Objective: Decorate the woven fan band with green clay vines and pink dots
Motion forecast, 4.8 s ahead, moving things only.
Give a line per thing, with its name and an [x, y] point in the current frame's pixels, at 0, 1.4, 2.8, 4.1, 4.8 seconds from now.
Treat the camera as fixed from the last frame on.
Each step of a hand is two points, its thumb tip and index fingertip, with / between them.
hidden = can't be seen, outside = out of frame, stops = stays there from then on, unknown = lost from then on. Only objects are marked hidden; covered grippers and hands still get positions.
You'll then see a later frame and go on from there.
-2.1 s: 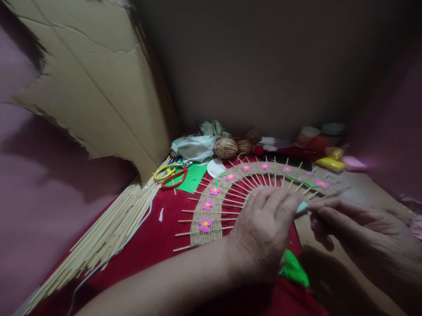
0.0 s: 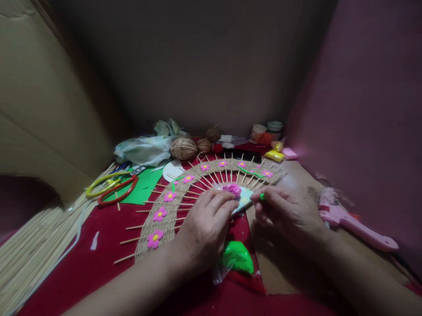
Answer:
small green clay piece: [262, 197] hidden hidden [275, 236] [271, 234]
left hand: [231, 215]/[244, 207] [231, 215]/[241, 208] [288, 250]/[270, 217] [307, 302]/[272, 233] [282, 301]/[251, 228]
right hand: [264, 190]/[253, 198] [282, 224]/[266, 219] [272, 303]/[272, 234] [267, 273]/[275, 225] [268, 279]/[277, 226]

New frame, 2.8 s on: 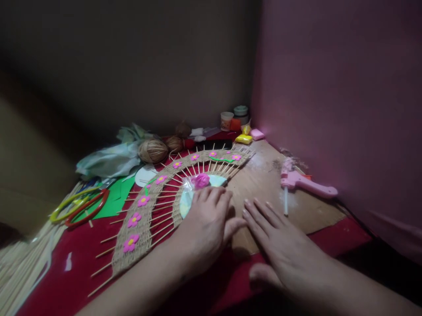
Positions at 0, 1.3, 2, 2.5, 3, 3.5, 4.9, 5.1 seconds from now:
left hand: [247, 220]/[235, 197] [268, 257]/[241, 210] [250, 263]/[223, 211] [277, 261]/[246, 211] [271, 262]/[242, 211] [260, 255]/[234, 209] [264, 263]/[240, 213] [262, 258]/[238, 210]
right hand: [243, 267]/[240, 211] [238, 245]/[242, 202] [240, 249]/[244, 202] [248, 233]/[250, 202] [246, 237]/[245, 206] [246, 225]/[239, 205] [235, 251]/[237, 205] [235, 245]/[237, 203]

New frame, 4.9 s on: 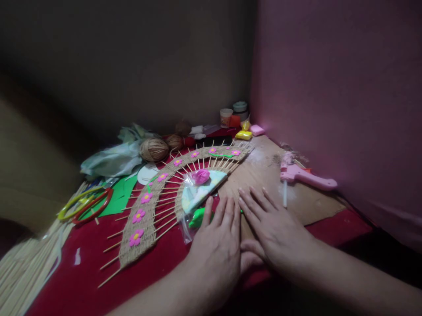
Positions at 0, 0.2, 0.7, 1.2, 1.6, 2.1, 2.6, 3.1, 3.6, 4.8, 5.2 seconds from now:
small green clay piece: [241, 211] [242, 208] [242, 205] [243, 203] [244, 200] [244, 200] [243, 199] [243, 199] [242, 199] [241, 199] hidden
left hand: [265, 255]/[241, 208] [263, 250]/[239, 205] [275, 268]/[255, 211] [277, 274]/[261, 219] [265, 244]/[238, 195] [277, 270]/[250, 210] [268, 252]/[242, 206] [273, 252]/[249, 201] [275, 260]/[250, 206] [274, 253]/[248, 202] [269, 252]/[243, 202]
right hand: [237, 244]/[238, 200] [236, 239]/[238, 198] [245, 242]/[244, 205] [250, 245]/[246, 208] [244, 226]/[249, 189] [240, 241]/[241, 203] [239, 232]/[242, 196] [242, 227]/[239, 193] [244, 225]/[242, 195] [247, 226]/[242, 199] [246, 227]/[246, 196]

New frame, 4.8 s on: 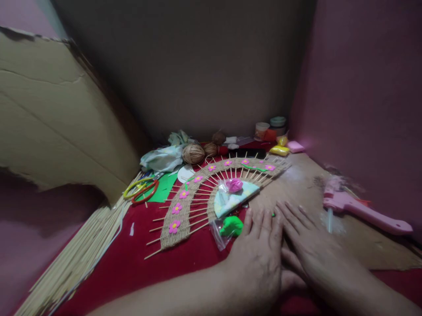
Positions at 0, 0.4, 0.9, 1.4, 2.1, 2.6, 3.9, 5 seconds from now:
small green clay piece: [274, 214] hidden hidden hidden [271, 219] [274, 216] [277, 227] [267, 207]
left hand: [312, 283]/[282, 219] [306, 280]/[277, 219] [303, 276]/[275, 212] [316, 297]/[288, 231] [306, 288]/[279, 224] [270, 231]/[265, 200] [263, 229]/[262, 227] [250, 211]/[251, 209]
right hand: [278, 245]/[274, 215] [279, 245]/[279, 213] [274, 240]/[275, 208] [282, 263]/[276, 225] [278, 251]/[276, 217] [289, 229]/[282, 203] [293, 224]/[284, 229] [284, 203]/[282, 213]

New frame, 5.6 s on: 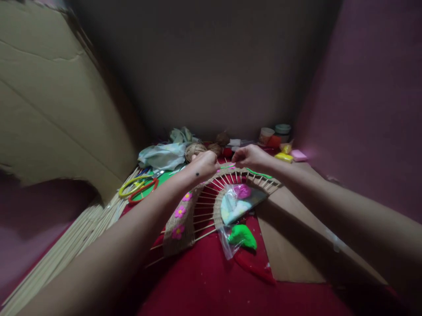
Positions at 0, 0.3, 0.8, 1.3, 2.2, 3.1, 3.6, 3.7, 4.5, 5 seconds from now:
small green clay piece: [226, 168] [217, 170] [219, 173] [220, 173] stops
left hand: [219, 166]/[217, 171] [210, 170]/[209, 175] [211, 174]/[209, 179] [212, 174]/[210, 178] [212, 171]/[212, 173] [217, 170]/[218, 172] stops
right hand: [233, 165]/[232, 163] [221, 166]/[220, 162] [223, 168]/[222, 165] [233, 163]/[228, 166] [231, 167]/[229, 170] [235, 167]/[232, 169] [232, 169]/[229, 171] [232, 168]/[230, 171] [236, 165]/[232, 168] [234, 167]/[225, 171]

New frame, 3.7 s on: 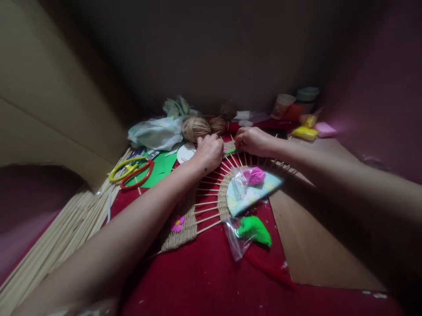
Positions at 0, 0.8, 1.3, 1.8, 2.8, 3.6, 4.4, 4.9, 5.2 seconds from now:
left hand: [223, 150]/[222, 152] [224, 149]/[222, 151] [224, 148]/[222, 150] [224, 148]/[223, 151] [218, 152]/[220, 152] [218, 158]/[220, 159] [214, 157]/[219, 156] [217, 157]/[224, 153] [229, 156]/[232, 153]
right hand: [239, 147]/[237, 150] [245, 143]/[239, 147] [242, 146]/[231, 151] [237, 150]/[229, 156] [238, 150]/[221, 155] [238, 152]/[224, 158] [242, 143]/[230, 147] [244, 148]/[231, 152] [246, 150]/[232, 152]

